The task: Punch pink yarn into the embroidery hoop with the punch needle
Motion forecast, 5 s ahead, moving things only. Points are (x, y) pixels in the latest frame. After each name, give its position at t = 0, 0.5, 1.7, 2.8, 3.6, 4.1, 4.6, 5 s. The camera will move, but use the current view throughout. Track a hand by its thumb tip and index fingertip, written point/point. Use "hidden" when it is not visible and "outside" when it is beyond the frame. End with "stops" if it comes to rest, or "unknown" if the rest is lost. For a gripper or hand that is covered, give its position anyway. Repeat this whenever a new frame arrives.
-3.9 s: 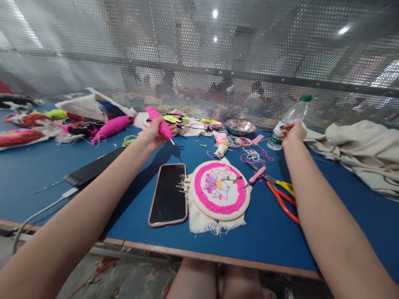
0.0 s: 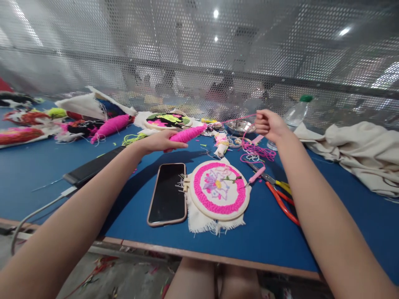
pink yarn spool: (188, 135) (188, 135) (180, 126) (176, 136) (165, 125) stops
red and yellow scissors: (279, 189) (279, 189) (279, 189) (279, 189) (288, 196) (329, 170) (394, 128) (233, 156)
left hand: (190, 148)/(185, 144) (189, 147)/(185, 144) (184, 123)/(188, 130) (182, 131)/(183, 132) (174, 122)/(173, 125) (176, 123)/(173, 126) (176, 122)/(174, 127) (176, 120)/(174, 128)

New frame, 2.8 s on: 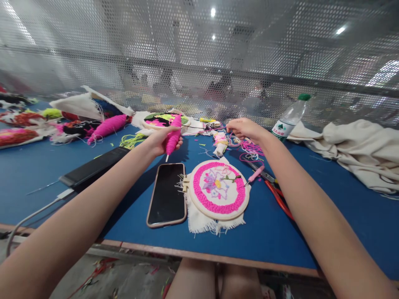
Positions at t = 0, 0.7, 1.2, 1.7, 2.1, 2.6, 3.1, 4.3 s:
pink yarn spool: (174, 135) (163, 124) (164, 126) (164, 124) (165, 125) (163, 124) (169, 140) (157, 139)
red and yellow scissors: (273, 186) (287, 194) (327, 167) (388, 126) (232, 156) (215, 150) (281, 160) (365, 209)
loose pink yarn strand: (251, 149) (262, 148) stops
left hand: (181, 130)/(181, 132) (172, 122)/(171, 125) (174, 123)/(171, 126) (174, 121)/(172, 127) (174, 119)/(172, 127) (174, 117)/(174, 129) (172, 149)/(169, 142) (195, 146)/(197, 142)
right hand: (224, 130)/(228, 134) (285, 191)/(297, 198) unknown

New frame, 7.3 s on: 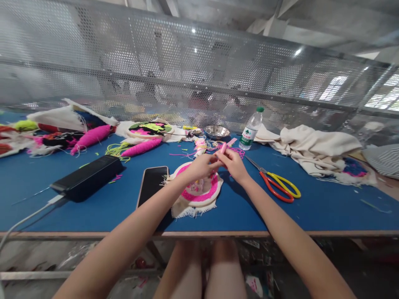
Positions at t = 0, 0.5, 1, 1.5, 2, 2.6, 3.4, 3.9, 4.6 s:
pink punch needle: (223, 151) (221, 161) (230, 168) (237, 176) (238, 176) (240, 175) (230, 171) (239, 172) (240, 172)
embroidery hoop with floral fabric: (197, 184) (196, 184) (193, 177) stops
left hand: (225, 164)/(220, 171) (199, 163)/(187, 170) (191, 156)/(188, 163) (192, 161)/(182, 163) (192, 161)/(181, 163) (192, 161)/(182, 163) (193, 163)/(187, 161) (192, 163)/(184, 161) (192, 163)/(183, 162)
right hand: (217, 153)/(217, 159) (214, 166)/(218, 168) (218, 170)/(219, 170) (222, 175)/(220, 175) (222, 174)/(222, 176) (224, 173)/(224, 175) (215, 174)/(216, 175) (222, 173)/(223, 173) (222, 173)/(223, 175)

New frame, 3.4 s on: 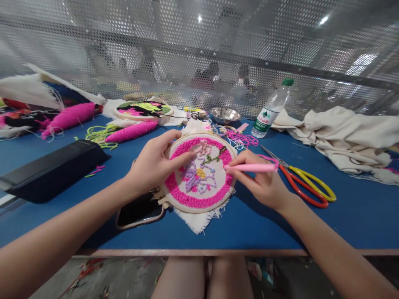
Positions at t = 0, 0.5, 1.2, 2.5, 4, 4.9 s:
pink punch needle: (252, 168) (270, 171) (272, 172) (267, 170) (262, 171) (265, 171)
left hand: (197, 153)/(188, 150) (195, 153)/(184, 150) (194, 153)/(182, 151) (194, 153)/(181, 152) stops
right hand: (229, 171)/(230, 172) (240, 170)/(242, 171) (241, 171)/(243, 173) (238, 168)/(244, 174) (234, 170)/(240, 178) (235, 170)/(240, 178)

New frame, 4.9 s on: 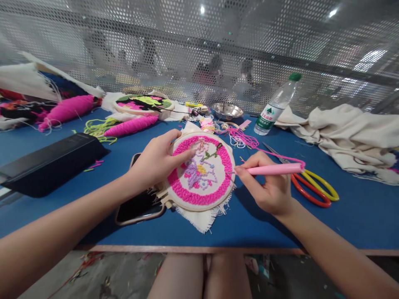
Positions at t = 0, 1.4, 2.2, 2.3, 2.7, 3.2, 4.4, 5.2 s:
pink punch needle: (271, 169) (269, 173) (271, 168) (270, 168) (233, 179) (253, 168) (275, 170) (271, 170)
left hand: (196, 150)/(183, 151) (196, 150)/(184, 150) (197, 150)/(185, 148) (197, 150)/(185, 148) (200, 152)/(188, 149) (187, 129)/(187, 147) (198, 146)/(192, 143) (199, 146)/(191, 143)
right hand: (239, 168)/(244, 176) (237, 170)/(243, 180) (240, 170)/(245, 179) (240, 169)/(246, 178) (224, 177)/(229, 183) (230, 171)/(231, 173) (242, 167)/(242, 168) (240, 168)/(241, 170)

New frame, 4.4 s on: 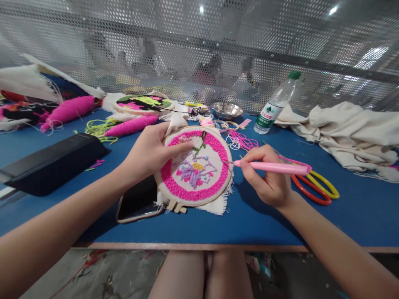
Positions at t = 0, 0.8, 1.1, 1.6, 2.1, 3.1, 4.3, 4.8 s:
pink punch needle: (273, 167) (269, 168) (245, 167) (264, 159) (268, 163) (231, 167) (263, 165) (248, 165)
right hand: (241, 165)/(241, 166) (239, 166)/(240, 168) (226, 168)/(226, 169) (235, 160)/(238, 166) (238, 162)/(240, 168) (220, 167)/(225, 172) (234, 164)/(238, 171) (226, 165)/(230, 173)

